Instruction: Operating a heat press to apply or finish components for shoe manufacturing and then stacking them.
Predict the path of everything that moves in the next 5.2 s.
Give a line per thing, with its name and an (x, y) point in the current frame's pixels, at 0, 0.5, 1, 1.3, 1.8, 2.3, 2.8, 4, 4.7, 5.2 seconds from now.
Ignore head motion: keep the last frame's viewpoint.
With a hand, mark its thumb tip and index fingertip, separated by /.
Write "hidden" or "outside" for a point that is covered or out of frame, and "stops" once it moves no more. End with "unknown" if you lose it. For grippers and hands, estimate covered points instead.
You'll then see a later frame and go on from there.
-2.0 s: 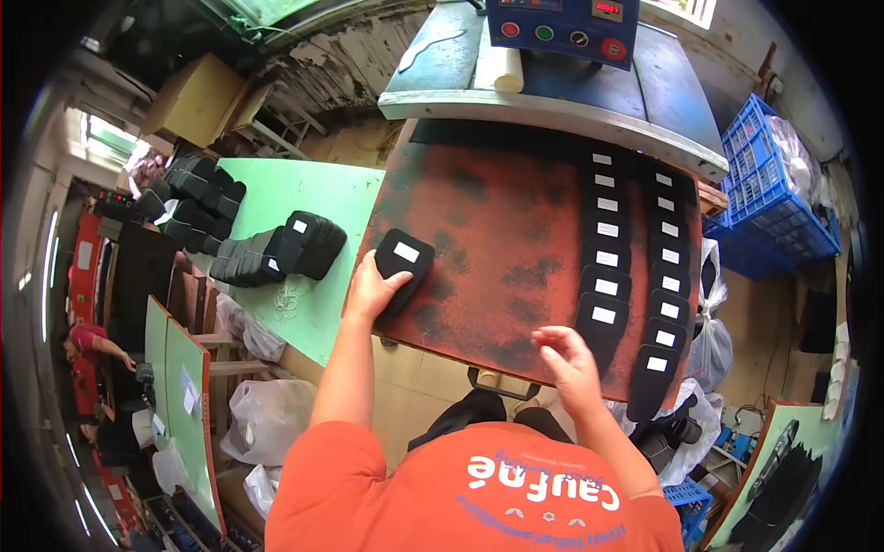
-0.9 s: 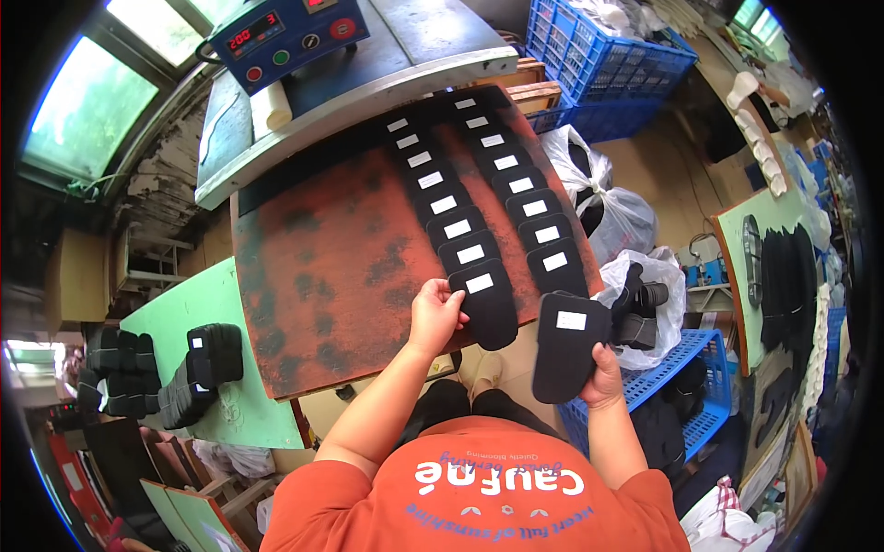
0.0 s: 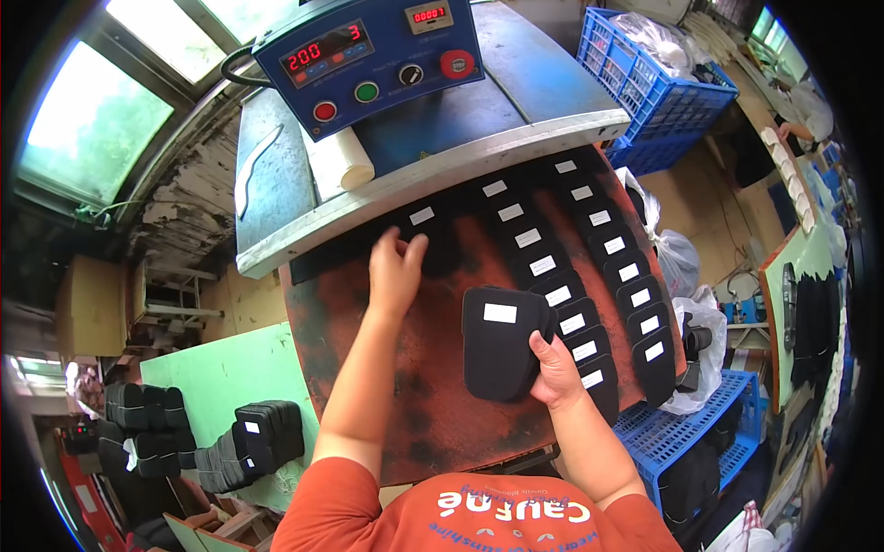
stack of black shoe tongues: (503, 342) (507, 331) (511, 340) (548, 339) (556, 363) (545, 388) (552, 399) hidden hidden hidden
stack of black shoe tongues: (269, 432) (269, 432) (269, 432) (269, 432) (269, 432) (269, 432) (269, 432) (269, 432) (269, 432) (307, 403)
left hand: (423, 245)/(408, 239) (426, 262)/(413, 250) (435, 287)/(423, 274) (433, 306)/(428, 297) (442, 326)/(438, 321) (476, 377)/(470, 363) (461, 376)/(439, 363) (476, 410)/(469, 408) (284, 443)/(247, 424) (308, 460)/(260, 431)
right hand: (536, 333)/(517, 311) (539, 316)/(520, 302) (544, 323)/(525, 309) (590, 321)/(558, 308) (591, 340)/(561, 332) (582, 363)/(567, 350) (585, 374)/(568, 364) (531, 422)/(534, 394) (458, 456)/(452, 435) (289, 450)/(292, 390)

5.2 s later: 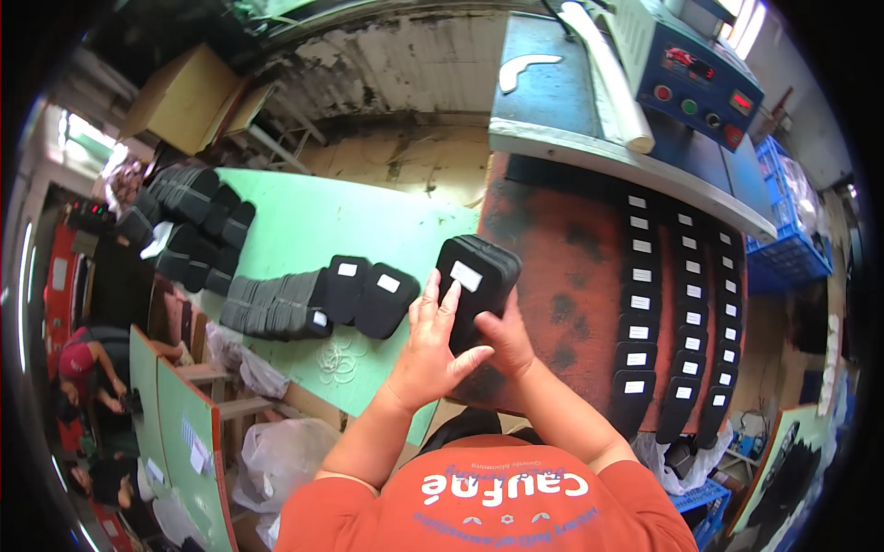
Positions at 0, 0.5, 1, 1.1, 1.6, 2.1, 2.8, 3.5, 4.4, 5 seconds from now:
stack of black shoe tongues: (472, 287) (600, 313) (608, 315) (620, 320) (615, 318) (610, 329) (641, 351) (614, 370) (629, 364) (597, 299)
black shoe tongue with white label: hidden hidden hidden hidden hidden hidden hidden hidden (554, 393) (563, 410)
left hand: (464, 342)/(442, 282) (554, 243)/(549, 246) (592, 242)/(588, 233) (598, 255)/(597, 248) (594, 267)/(596, 247) (598, 289)/(597, 268) (569, 285)/(566, 271) (589, 351)/(590, 328) (561, 379)/(554, 354) (513, 183)/(503, 182)
right hand: (478, 318)/(487, 264) (641, 323)/(624, 295) (646, 315)/(645, 298) (647, 310)/(648, 293) (646, 310)/(643, 294) (644, 322)/(637, 305) (682, 349)/(661, 326) (652, 362)/(641, 344) (669, 358)/(656, 340) (638, 294)/(617, 274)

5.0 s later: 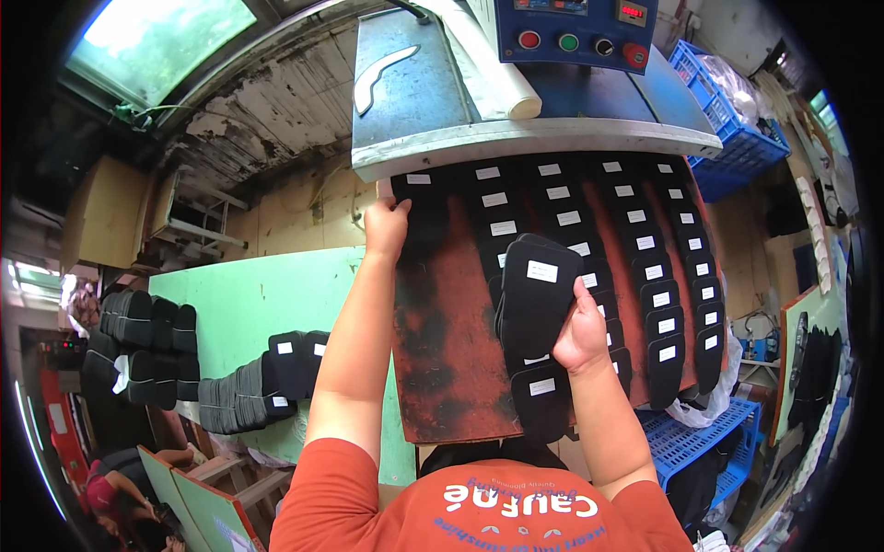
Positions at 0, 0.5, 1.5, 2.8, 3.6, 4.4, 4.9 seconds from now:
stack of black shoe tongues: (536, 294) (513, 266) (517, 273) hidden hidden hidden hidden
left hand: (407, 204)/(399, 205) (402, 213)/(396, 200) (405, 268)/(401, 255) (426, 337)/(409, 296) (433, 331)/(436, 286) (425, 331)/(418, 283) (350, 384)/(318, 361)
right hand: (577, 277)/(546, 263) (560, 252)/(526, 239) (557, 255)/(523, 243) (446, 282)/(449, 271) (448, 263)/(452, 265) (452, 254)/(458, 255) (445, 371)/(448, 367)

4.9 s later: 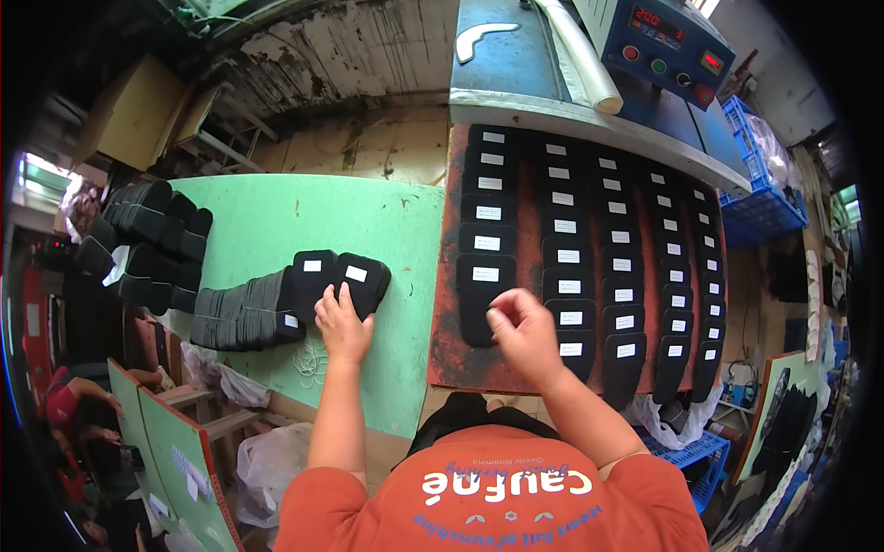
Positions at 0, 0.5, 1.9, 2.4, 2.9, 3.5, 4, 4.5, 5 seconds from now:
left hand: (370, 318)/(345, 286) (493, 315)/(483, 271) (498, 315)/(490, 270) (489, 304)/(478, 269) (487, 291)/(475, 261) (473, 238)/(471, 240) stops
right hand: (494, 310)/(497, 307) (497, 248)/(502, 245) (501, 242)/(508, 241) (495, 242)/(497, 234) (506, 258)/(511, 257) (492, 281)/(492, 261) stops

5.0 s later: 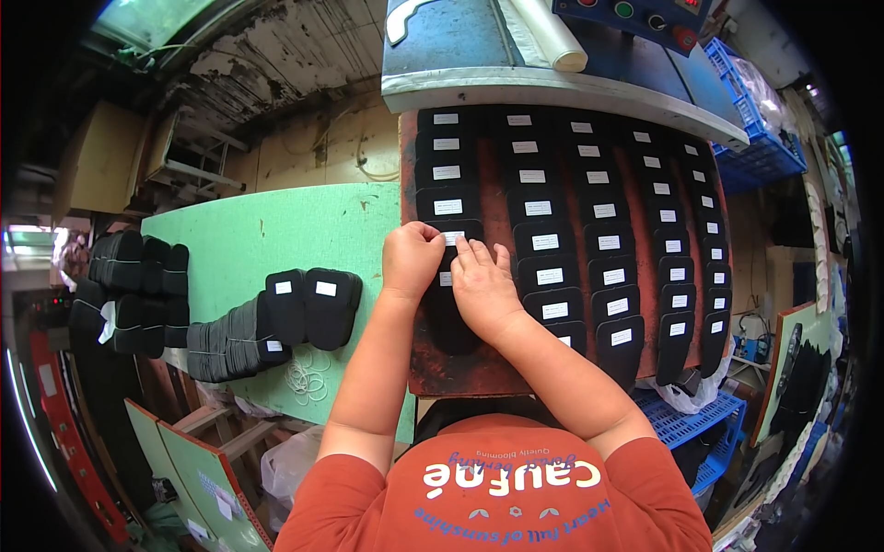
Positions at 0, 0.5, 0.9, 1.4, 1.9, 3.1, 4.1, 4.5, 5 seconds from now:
small stack of black shoe tongues: (330, 306) (330, 306) (330, 306) (330, 306) (330, 306) (330, 306) (334, 301) (337, 304) (469, 365)
black shoe tongue with white label: (449, 306) (449, 306) (450, 312) (459, 334) stops
small white label: (446, 279) (446, 279) (446, 279) (446, 279) (455, 293) (457, 286) (460, 322) stops
left hand: (437, 237)/(433, 240) (415, 250)/(404, 252) (432, 297)/(416, 288) (440, 275)/(434, 273) (441, 290)/(439, 289) (440, 270)/(431, 262) (333, 309)/(305, 300) (334, 309)/(308, 307) (448, 367)/(431, 344)
right hand: (461, 279)/(460, 263) (464, 277)/(460, 260) (471, 332)/(470, 303) (472, 322)/(469, 299) (471, 321)/(470, 297) (467, 322)/(467, 303) (450, 374)/(442, 353) (447, 393)/(441, 377) (496, 352)/(463, 337)

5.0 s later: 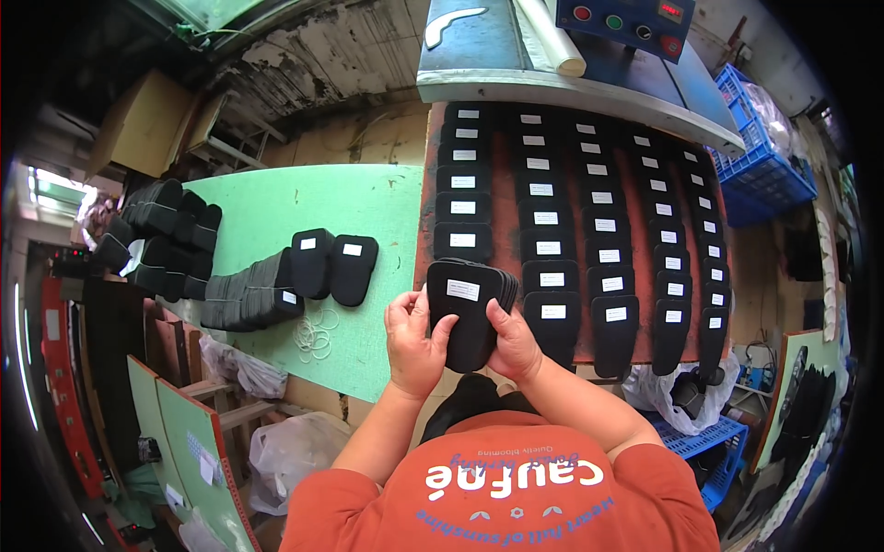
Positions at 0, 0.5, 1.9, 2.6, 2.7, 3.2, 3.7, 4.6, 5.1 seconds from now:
red heat press tray: (577, 224) (577, 224) (573, 222) (581, 210) (583, 180) hidden hidden hidden hidden
small stack of black shoe tongues: (467, 312) (524, 354) (309, 292) (333, 333) stops
banded bundle of black shoe tongues: (271, 288) (271, 288) (271, 288) (271, 288) (271, 288) (271, 288) (263, 337) (414, 364) (417, 326)
black shoe tongue with white label: hidden (466, 302) (463, 283) (463, 283) (463, 283) hidden hidden hidden hidden
left hand: (448, 316)/(434, 291) (440, 285)/(436, 274) (291, 292)/(291, 276) (309, 329)/(301, 320) (298, 341)/(291, 334) (281, 357)/(244, 351) (284, 345)/(249, 343) (429, 397)/(419, 394) (386, 402)/(384, 396)
right hand: (492, 299)/(464, 288) (547, 342)/(515, 330) (590, 378)/(580, 377) (591, 309)/(583, 309) (596, 279)/(588, 279) (610, 191)/(601, 190) (613, 190)/(601, 191) (414, 359)/(420, 291) (422, 311)/(423, 302)

